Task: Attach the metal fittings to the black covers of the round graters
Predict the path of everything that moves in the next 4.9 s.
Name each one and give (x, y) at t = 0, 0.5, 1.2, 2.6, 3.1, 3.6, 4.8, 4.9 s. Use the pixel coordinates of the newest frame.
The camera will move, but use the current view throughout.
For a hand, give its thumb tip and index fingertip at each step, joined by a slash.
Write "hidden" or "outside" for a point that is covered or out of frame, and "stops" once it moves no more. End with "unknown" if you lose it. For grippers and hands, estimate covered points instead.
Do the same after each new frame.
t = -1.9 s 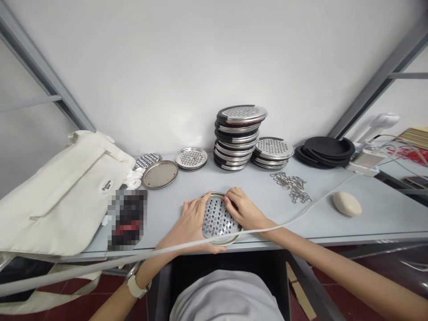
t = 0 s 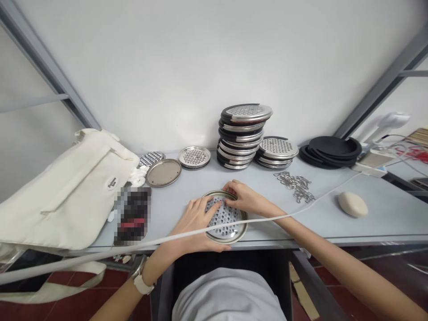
gold-rimmed perforated metal base: (225, 217) (224, 217) (218, 209) (217, 208) (217, 208) (217, 208) (218, 215) (218, 215)
silver perforated grater lid: (195, 156) (195, 156) (195, 156) (197, 151) (192, 140) (222, 196) (217, 206) (218, 206)
left hand: (229, 252)/(224, 202) (229, 252)/(223, 201) (208, 219)/(207, 191) (185, 159)/(189, 162) (174, 157)/(174, 157) (200, 209)/(198, 204) (201, 210)/(194, 206) (201, 210)/(194, 205)
right hand: (226, 200)/(224, 194) (225, 199)/(223, 194) (234, 190)/(230, 192) unknown

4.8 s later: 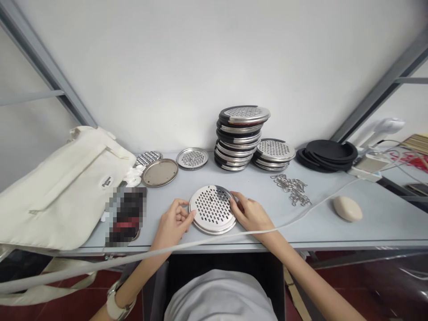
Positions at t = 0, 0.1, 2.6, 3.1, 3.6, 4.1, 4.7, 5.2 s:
gold-rimmed perforated metal base: (213, 217) (213, 217) (216, 214) (203, 211) (204, 215) (210, 212) (210, 211) hidden
silver perforated grater lid: (213, 208) (213, 208) (214, 208) (202, 206) (203, 210) (210, 207) (210, 207) (218, 203)
round black cover: (328, 151) (328, 151) hidden (255, 197) (227, 198) (226, 198) stops
left hand: (196, 212)/(189, 207) (196, 212)/(189, 206) (204, 205)/(190, 209) (195, 198)/(183, 195) (193, 201)/(190, 201) (199, 199)/(191, 196) (203, 234)/(204, 198) (217, 230)/(213, 195)

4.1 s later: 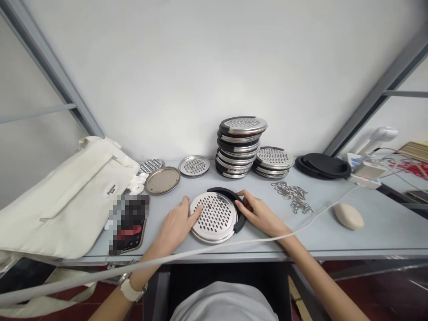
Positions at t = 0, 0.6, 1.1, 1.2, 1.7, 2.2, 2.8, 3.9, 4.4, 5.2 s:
silver perforated grater lid: (213, 215) (213, 214) (220, 211) (220, 211) (220, 211) (218, 209) hidden hidden hidden hidden
round black cover: (228, 206) (228, 206) (227, 209) (227, 209) (227, 209) (225, 209) (210, 206) (213, 211) stops
small metal clip fitting: hidden hidden hidden hidden hidden hidden hidden hidden (300, 192) (241, 193)
left hand: (202, 207)/(193, 203) (205, 242)/(207, 206) (219, 238)/(215, 202) (221, 238)/(214, 202) (215, 240)/(208, 197) (211, 235)/(203, 202) (194, 200)/(196, 205) (196, 208)/(198, 202) (196, 207)/(200, 204) (202, 233)/(203, 202)
right hand: (238, 202)/(235, 199) (237, 202)/(234, 198) (236, 202)/(234, 201) (236, 203)/(234, 201) (246, 207)/(233, 191) (246, 210)/(233, 194) (225, 193)/(232, 204) (310, 187)/(311, 188) (301, 193)/(303, 198) (245, 199)/(248, 200)

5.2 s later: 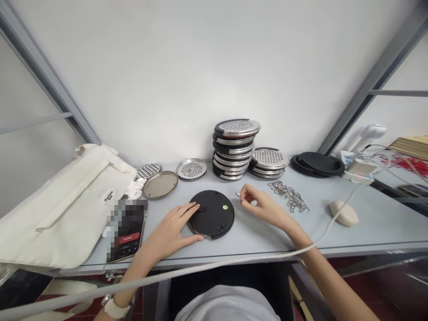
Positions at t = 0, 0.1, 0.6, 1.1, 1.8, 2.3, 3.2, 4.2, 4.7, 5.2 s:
small metal clip fitting: (238, 194) (232, 202) (238, 186) (234, 192) (230, 194) (213, 189) (231, 201) (229, 203) (225, 206) (223, 207)
left hand: (201, 237)/(200, 205) (205, 237)/(203, 206) (220, 240)/(216, 215) (213, 235)/(211, 211) (207, 228)/(209, 201) (217, 242)/(209, 215) (221, 239)/(223, 211) stops
right hand: (242, 200)/(245, 201) (236, 205)/(238, 206) (241, 190)/(240, 193) (234, 193)/(237, 197) (231, 193)/(232, 195) (215, 188)/(218, 192) (232, 201)/(232, 200) (233, 201)/(230, 201) (229, 209)/(223, 199) (226, 213)/(220, 206)

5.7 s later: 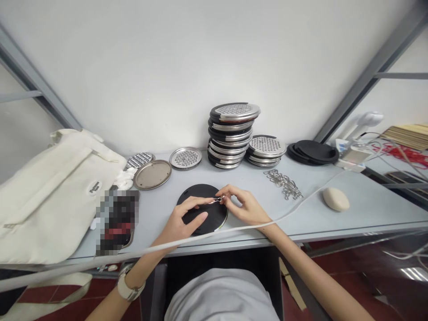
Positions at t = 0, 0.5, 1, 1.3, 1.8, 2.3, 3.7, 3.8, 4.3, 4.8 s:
small metal clip fitting: (218, 200) (214, 204) (221, 193) (223, 191) (222, 191) (222, 191) (220, 187) (220, 187) (219, 190) (223, 185)
left hand: (207, 213)/(213, 200) (208, 214)/(213, 200) (216, 230)/(221, 206) (217, 232)/(221, 206) (216, 230)/(221, 207) (217, 237)/(223, 212) (213, 233)/(222, 213) stops
right hand: (225, 199)/(218, 198) (220, 205)/(222, 210) (226, 196)/(224, 196) (226, 198)/(217, 190) (225, 193)/(218, 188) (225, 193)/(221, 189) (224, 187)/(220, 187) (223, 187)/(219, 187) (222, 191)/(217, 190) (228, 188)/(221, 185)

